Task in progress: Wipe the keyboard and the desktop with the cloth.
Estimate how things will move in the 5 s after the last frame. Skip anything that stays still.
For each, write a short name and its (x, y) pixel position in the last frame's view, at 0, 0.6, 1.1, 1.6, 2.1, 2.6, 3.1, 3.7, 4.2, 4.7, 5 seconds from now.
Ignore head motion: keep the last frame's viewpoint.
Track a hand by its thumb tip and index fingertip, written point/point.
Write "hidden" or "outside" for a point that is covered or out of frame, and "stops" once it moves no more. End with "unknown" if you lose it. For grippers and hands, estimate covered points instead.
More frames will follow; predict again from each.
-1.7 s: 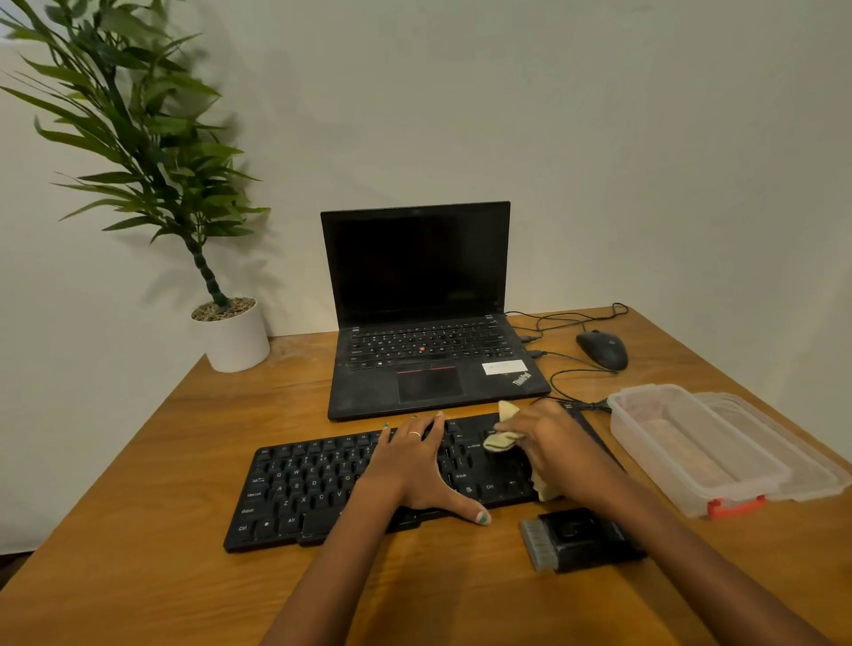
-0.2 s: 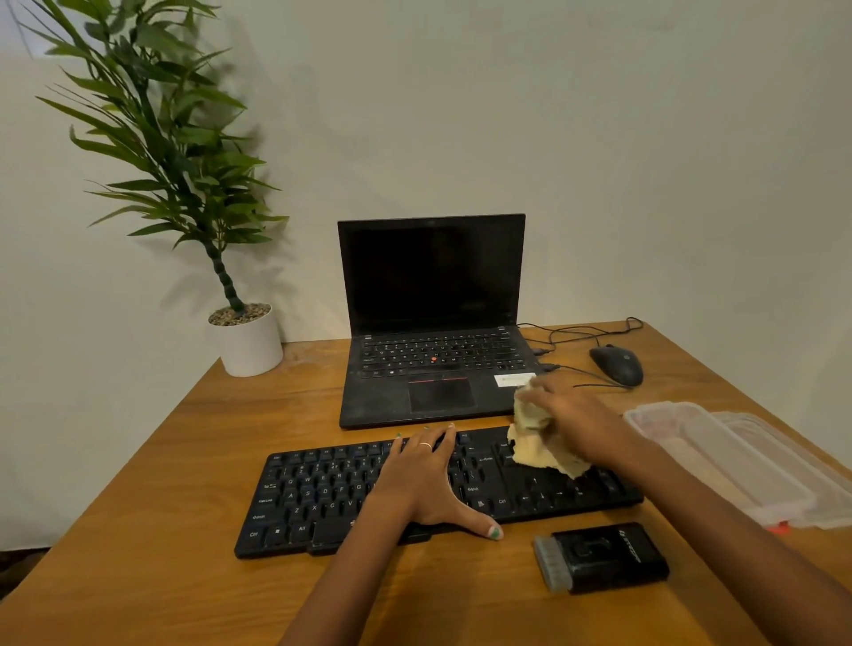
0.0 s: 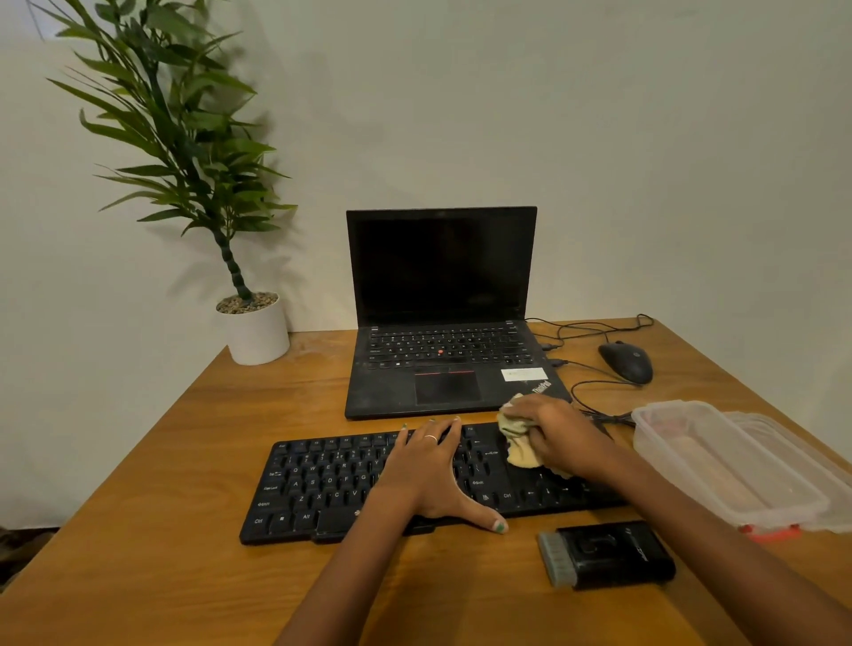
pale yellow cloth: (519, 434) (525, 424) (515, 423) (578, 392) (557, 427) (551, 423) (575, 464) (586, 463) (580, 479) (587, 477) (562, 424)
right hand: (531, 424)/(499, 400) (549, 426)/(516, 414) (539, 426)/(508, 414) (594, 385)/(564, 356) (571, 448)/(554, 406) (580, 444)/(547, 399) (615, 496)/(566, 439) (620, 501)/(574, 434) (622, 514)/(564, 448) (615, 512)/(564, 459) (584, 445)/(557, 407)

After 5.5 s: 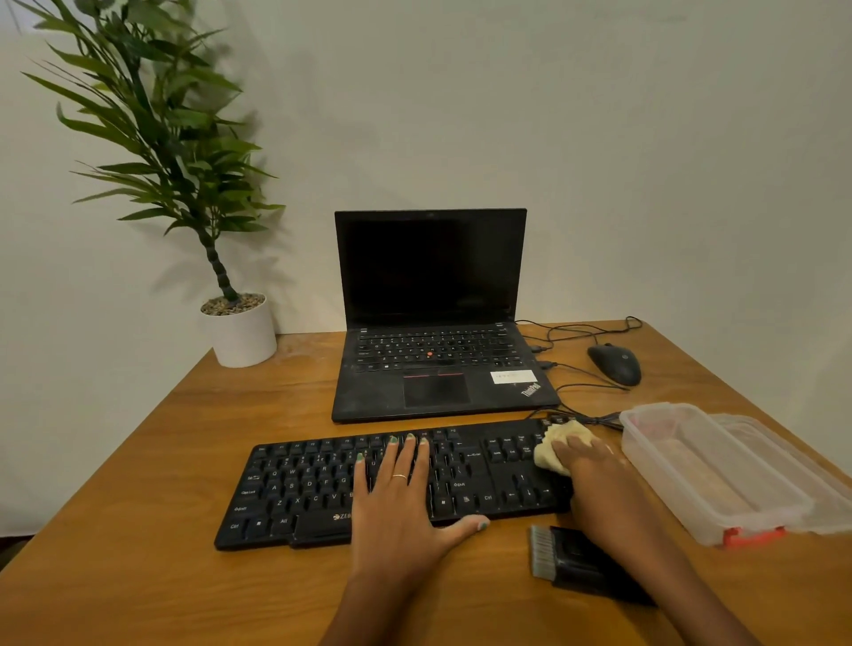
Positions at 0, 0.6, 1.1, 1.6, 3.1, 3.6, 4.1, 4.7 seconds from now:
pale yellow cloth: (560, 445) (559, 443) (497, 441) (519, 450) (519, 471) (462, 483) (457, 476) (433, 473)
left hand: (488, 513)/(423, 427) (487, 509)/(423, 430) (489, 513)/(423, 430) (488, 510)/(421, 428) (398, 525)/(337, 439) (397, 515)/(348, 457) (392, 527)/(341, 437) (398, 520)/(344, 445)
right hand: (571, 477)/(547, 424) (526, 467)/(507, 418) (492, 464)/(464, 428) (526, 418)/(524, 391) (475, 488)/(453, 432) (429, 505)/(393, 450) (450, 497)/(417, 447) (395, 502)/(377, 448)

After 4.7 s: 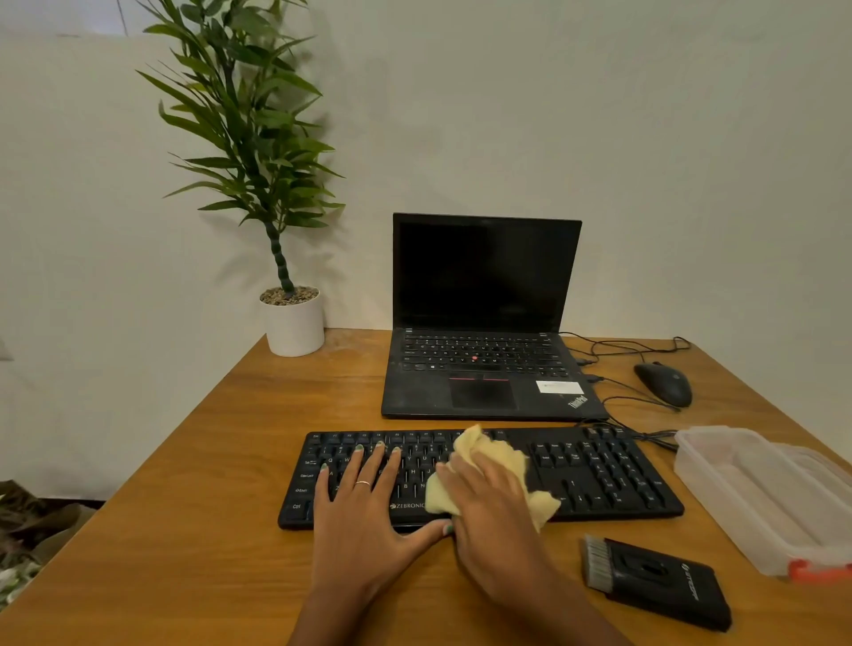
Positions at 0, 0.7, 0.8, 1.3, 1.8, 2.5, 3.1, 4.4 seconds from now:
pale yellow cloth: (487, 473) (478, 439) (481, 440) (466, 428) (463, 420) (452, 465) (470, 464) (399, 463)
left hand: (456, 515)/(398, 438) (453, 519)/(397, 435) (453, 518)/(398, 435) (455, 517)/(398, 434) (454, 518)/(397, 435) (453, 520)/(398, 435) (395, 529)/(312, 439) (399, 527)/(308, 436)
right hand: (449, 498)/(433, 444) (458, 466)/(452, 433) (476, 445)/(468, 428) (462, 439)/(452, 416) (463, 450)/(437, 421) (455, 506)/(420, 460) (486, 500)/(453, 457) (411, 490)/(379, 441)

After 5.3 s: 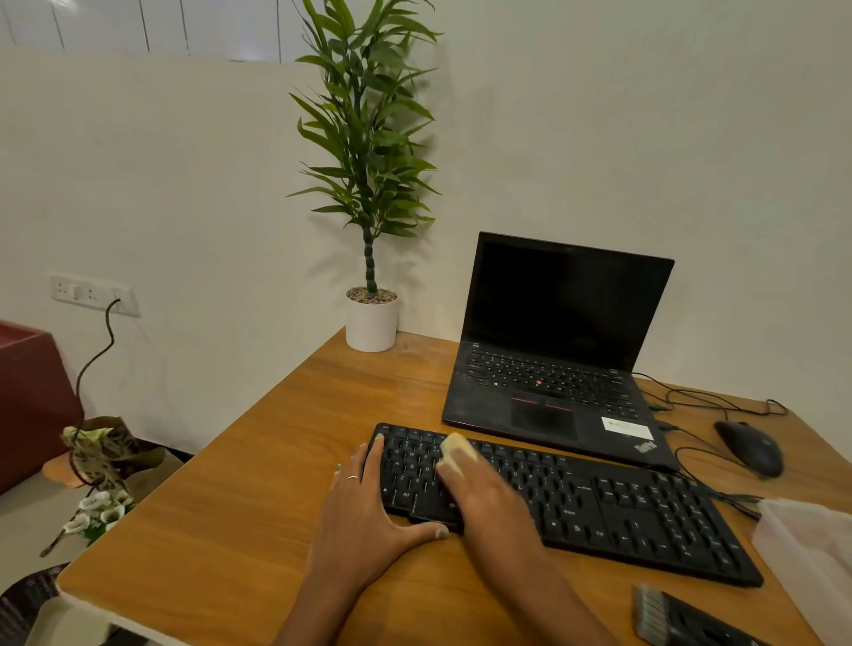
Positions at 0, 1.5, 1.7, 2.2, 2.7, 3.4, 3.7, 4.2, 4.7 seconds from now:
pale yellow cloth: (457, 450) (435, 437) (400, 468) (413, 440) (392, 443) (392, 422) (427, 426) (402, 421) (471, 431)
left hand: (449, 521)/(375, 423) (453, 522)/(361, 415) (451, 511)/(358, 413) (455, 519)/(352, 410) (451, 516)/(349, 406) (452, 515)/(444, 451) (450, 511)/(438, 448) (450, 511)/(435, 441) (452, 515)/(432, 437)
right hand: (452, 496)/(429, 454) (446, 440)/(434, 411) (411, 489)/(383, 444) (446, 459)/(409, 422) (399, 455)/(379, 413) (407, 418)/(380, 408) (433, 417)/(407, 420) (407, 414)/(379, 413) (467, 426)/(440, 428)

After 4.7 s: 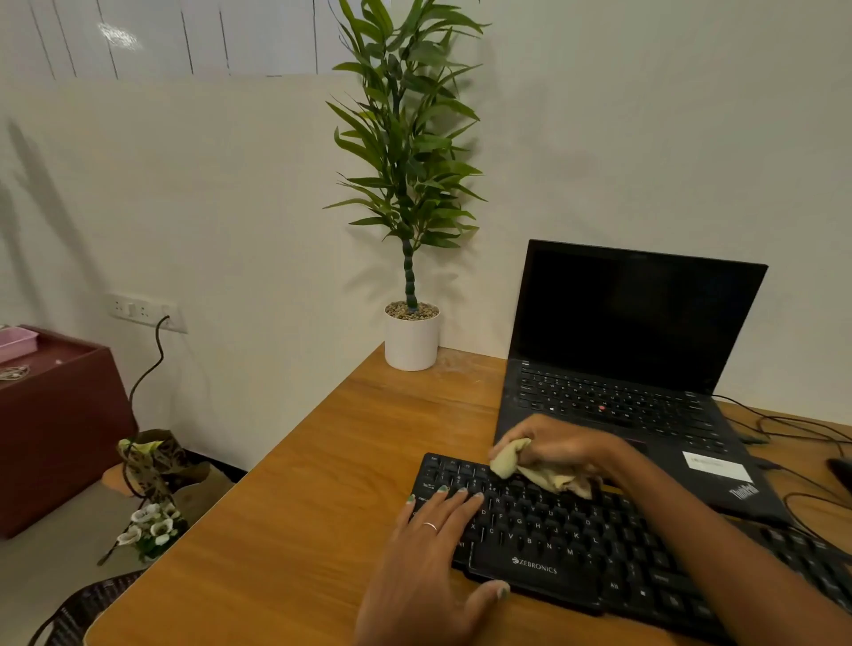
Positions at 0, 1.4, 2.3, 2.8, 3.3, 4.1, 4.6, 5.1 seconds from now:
pale yellow cloth: (528, 468) (645, 497) (664, 503) (623, 499) (637, 502) (695, 517) (774, 550) (816, 610)
black external keyboard: (626, 551) (626, 558) (631, 565) (571, 561) stops
left hand: (514, 577)/(486, 478) (514, 578)/(472, 465) outside/(607, 512) outside/(599, 509) (655, 639)/(597, 512) (642, 625)/(597, 510) (645, 626)/(597, 508) outside/(600, 509)
right hand: (523, 461)/(492, 463) (630, 485)/(601, 486) (674, 504)/(646, 496) (634, 500)/(607, 492) (642, 499)/(617, 494) (692, 511)/(663, 502) (789, 548)/(746, 523) (840, 625)/(793, 566)

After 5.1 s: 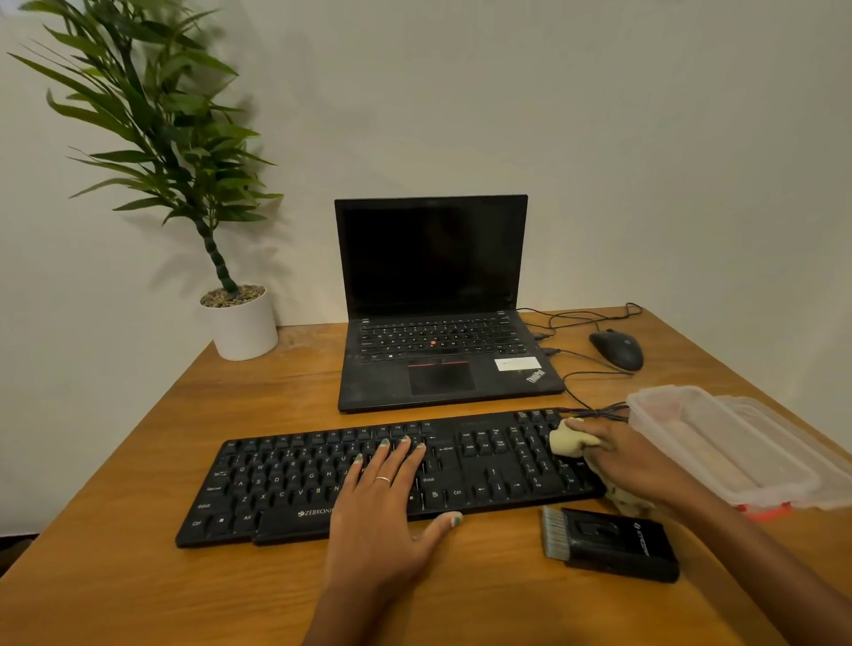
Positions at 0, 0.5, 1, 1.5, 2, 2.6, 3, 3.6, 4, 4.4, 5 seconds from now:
pale yellow cloth: (575, 442) (604, 477) (577, 448) (564, 524) (646, 497) (563, 452) (559, 455) (545, 507) (555, 513) (540, 515) (575, 509)
black cleaning brush with grey bristles: (610, 542) (610, 542) (610, 542) (596, 569) (647, 554) (711, 536) stops
right hand: (587, 446)/(562, 418) (628, 494)/(578, 461) (602, 460)/(562, 421) (585, 626)/(535, 539) (623, 524)/(603, 458) (568, 485)/(560, 424) (565, 475)/(564, 425) (512, 526)/(534, 512) (525, 528)/(538, 533) (510, 520)/(517, 540) (524, 518)/(545, 462)

